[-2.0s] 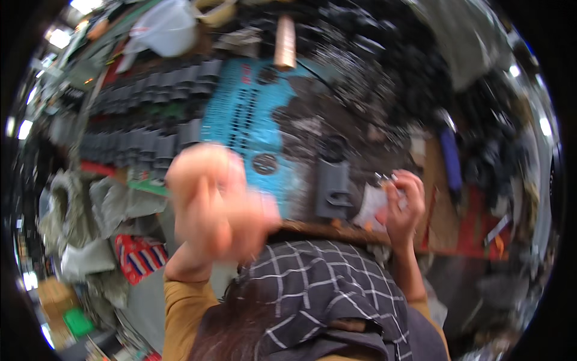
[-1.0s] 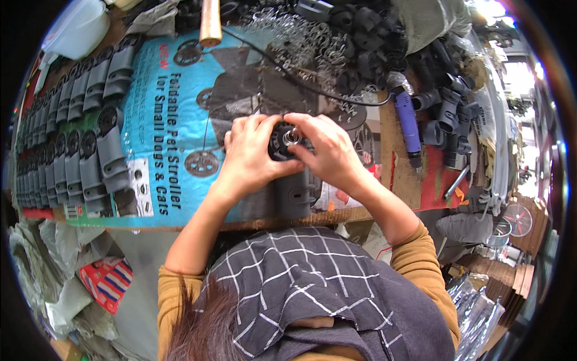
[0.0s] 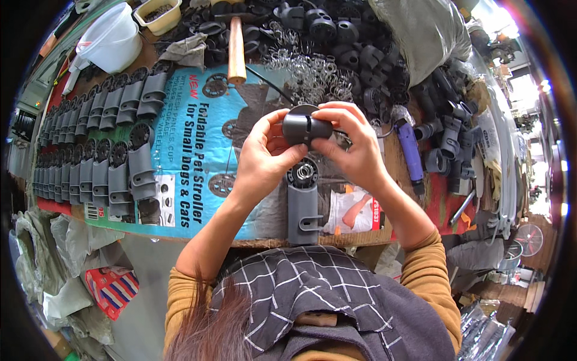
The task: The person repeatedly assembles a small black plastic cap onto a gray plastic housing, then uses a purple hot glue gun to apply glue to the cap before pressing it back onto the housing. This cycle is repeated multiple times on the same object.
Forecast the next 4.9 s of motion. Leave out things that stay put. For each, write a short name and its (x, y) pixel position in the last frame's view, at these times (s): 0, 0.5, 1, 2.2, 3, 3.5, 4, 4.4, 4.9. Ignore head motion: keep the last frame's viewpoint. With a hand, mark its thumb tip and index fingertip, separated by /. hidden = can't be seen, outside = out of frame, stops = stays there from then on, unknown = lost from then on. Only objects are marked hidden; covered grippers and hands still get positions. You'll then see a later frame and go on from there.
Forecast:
gray plastic housing: (303, 200) (301, 201) (307, 209) (325, 205) (296, 202) (294, 203) stops
black plastic cap: (305, 126) (340, 164) (307, 174) (343, 217) hidden hidden hidden hidden hidden
left hand: (304, 149)/(287, 115) (303, 201)/(287, 152) (298, 190)/(289, 162) (337, 228)/(315, 189) (307, 180)/(288, 152) (307, 186)/(293, 152) stops
right hand: (315, 144)/(318, 117) (344, 178)/(350, 157) (316, 185)/(309, 165) (318, 235)/(320, 199) (300, 165)/(297, 161) (294, 111)/(296, 111) (296, 123)/(297, 120) (300, 125)/(302, 122) (302, 128)/(305, 125)

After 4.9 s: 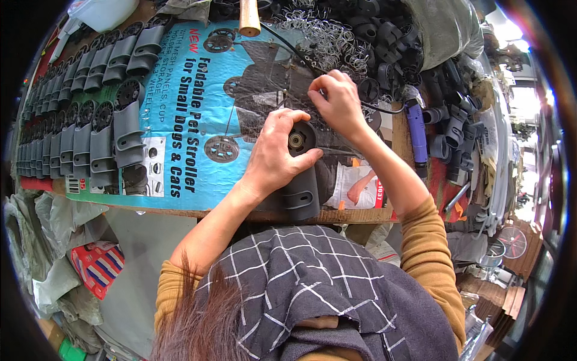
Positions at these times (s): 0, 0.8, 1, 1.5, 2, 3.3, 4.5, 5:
gray plastic housing: (300, 175) (306, 172) (307, 171) (306, 174) (304, 174) (324, 180) (308, 180) (305, 180)
purple electric screwdriver: (417, 133) (417, 133) (417, 133) (417, 133) (417, 133) (417, 133) (439, 159) (431, 166)
left hand: (317, 153)/(304, 115) (322, 154)/(299, 113) (323, 154)/(299, 113) (315, 153)/(300, 113) (318, 150)/(300, 110) (313, 147)/(309, 140) stops
right hand: (311, 94)/(315, 91) (322, 99)/(329, 95) (321, 96)/(326, 93) (312, 158)/(313, 151) (333, 141)/(330, 136) (321, 138)/(327, 137) (484, 201)/(452, 114) (471, 222)/(445, 114)

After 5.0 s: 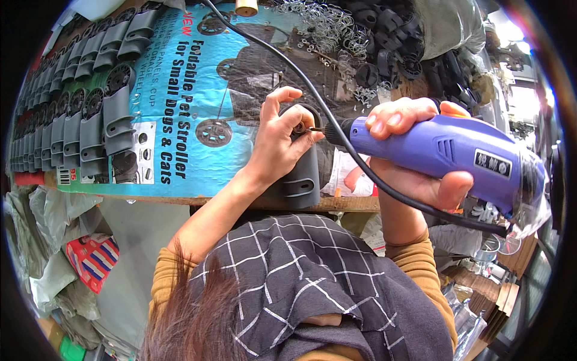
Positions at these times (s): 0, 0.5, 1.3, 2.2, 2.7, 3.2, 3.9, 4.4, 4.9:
gray plastic housing: (301, 164) (299, 167) (295, 165) (356, 155) (477, 104) stops
gray plastic housing: (118, 109) (118, 109) (118, 109) (118, 109) (117, 96) (282, 119) (289, 139) (289, 139) (307, 148)
purple electric screwdriver: (437, 152) (426, 157) (396, 130) (417, 128) stops
metal coil spring: hidden hidden hidden hidden hidden (382, 81) (286, 63) (288, 76) (308, 110)
left hand: (318, 137)/(307, 127) (313, 136)/(308, 119) (307, 129)/(306, 105) (338, 110)/(338, 91) (136, 115)/(116, 90) (285, 160)/(274, 118) (268, 67)/(263, 66) (286, 85)/(279, 72) (315, 137)/(292, 94)
right hand: (478, 212)/(451, 98) (443, 229)/(422, 84) (418, 218)/(386, 75) (388, 132)/(405, 119) (475, 101)/(471, 104) (383, 82)/(387, 85) (295, 67)/(295, 68) (298, 81)/(299, 69) (310, 115)/(310, 103)

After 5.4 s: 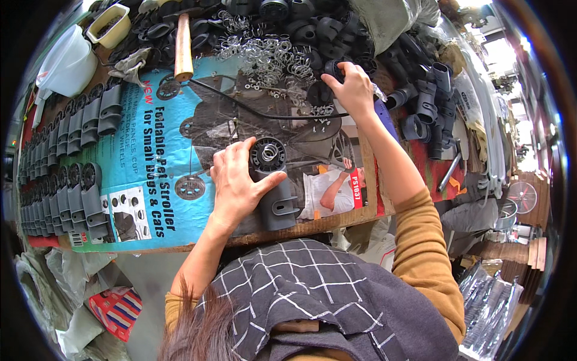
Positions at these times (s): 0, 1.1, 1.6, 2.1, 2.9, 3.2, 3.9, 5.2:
gray plastic housing: (273, 183) (273, 187) (274, 189) (273, 192) (275, 195) (280, 188) (289, 222) (276, 180)
black plastic cap: (335, 70) (311, 149) (273, 147) (271, 151) (265, 154) (280, 149) (305, 164) (299, 173)
left hand: (283, 177)/(249, 140) (275, 180)/(248, 138) (269, 166)/(252, 143) (270, 179)/(249, 145) (266, 171)/(248, 158) (288, 132)/(261, 146) (307, 163)/(286, 140) (296, 169)/(265, 155)
right hand: (325, 76)/(339, 69) (315, 161)/(320, 142) (284, 157)/(272, 136) (286, 158)/(276, 137) (274, 165)/(268, 145) (286, 155)/(280, 138) (309, 196)/(289, 158) (287, 185)/(284, 162)

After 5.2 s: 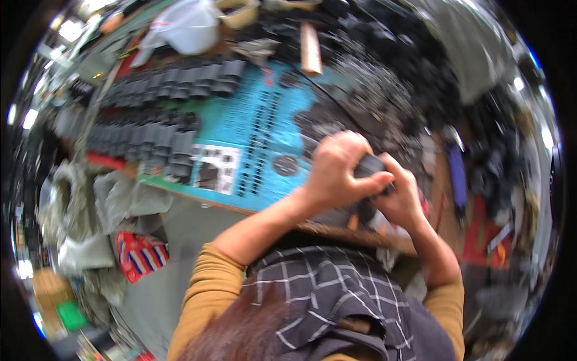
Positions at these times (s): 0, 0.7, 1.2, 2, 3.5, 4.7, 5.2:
gray plastic housing: (369, 176) (388, 170) (350, 200) (351, 197) (349, 203) (352, 198) (351, 197)
black plastic cap: (383, 183) (361, 174) hidden hidden hidden hidden hidden
left hand: (383, 177)/(362, 158) (363, 162)/(356, 138) (368, 175)/(356, 151) (369, 181)/(361, 155) stops
right hand: (369, 192)/(373, 172) (367, 170)/(372, 158) (363, 166)/(359, 163) (377, 117)/(376, 116) (358, 173)/(363, 169) (385, 138)/(390, 136) (453, 122)/(456, 122)

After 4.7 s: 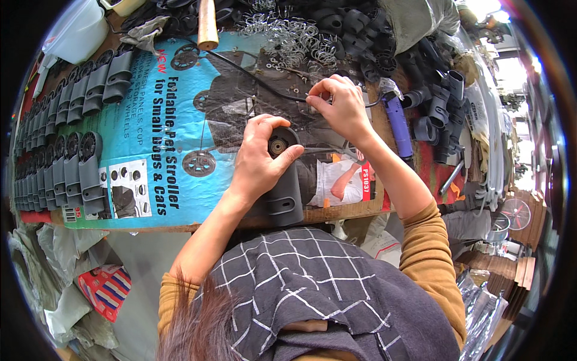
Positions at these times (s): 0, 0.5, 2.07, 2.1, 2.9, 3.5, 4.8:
purple electric screwdriver: (398, 125) (398, 125) (409, 124) (406, 124) (419, 147) (421, 146) (406, 161)
small metal screw: (308, 99) hidden (294, 145) (293, 145) (298, 145) (300, 147) (293, 146)
left hand: (299, 150)/(285, 123) (298, 150)/(283, 125) (295, 152)/(288, 147) (295, 152)/(289, 147) (299, 152)/(291, 146) (299, 151)/(294, 147) (301, 152)/(295, 143)
right hand: (310, 100)/(316, 96) (392, 74)/(395, 73) (375, 130)/(395, 105) (371, 128)/(391, 103) (474, 185)/(431, 93) (474, 186)/(434, 91) (450, 217)/(407, 94)

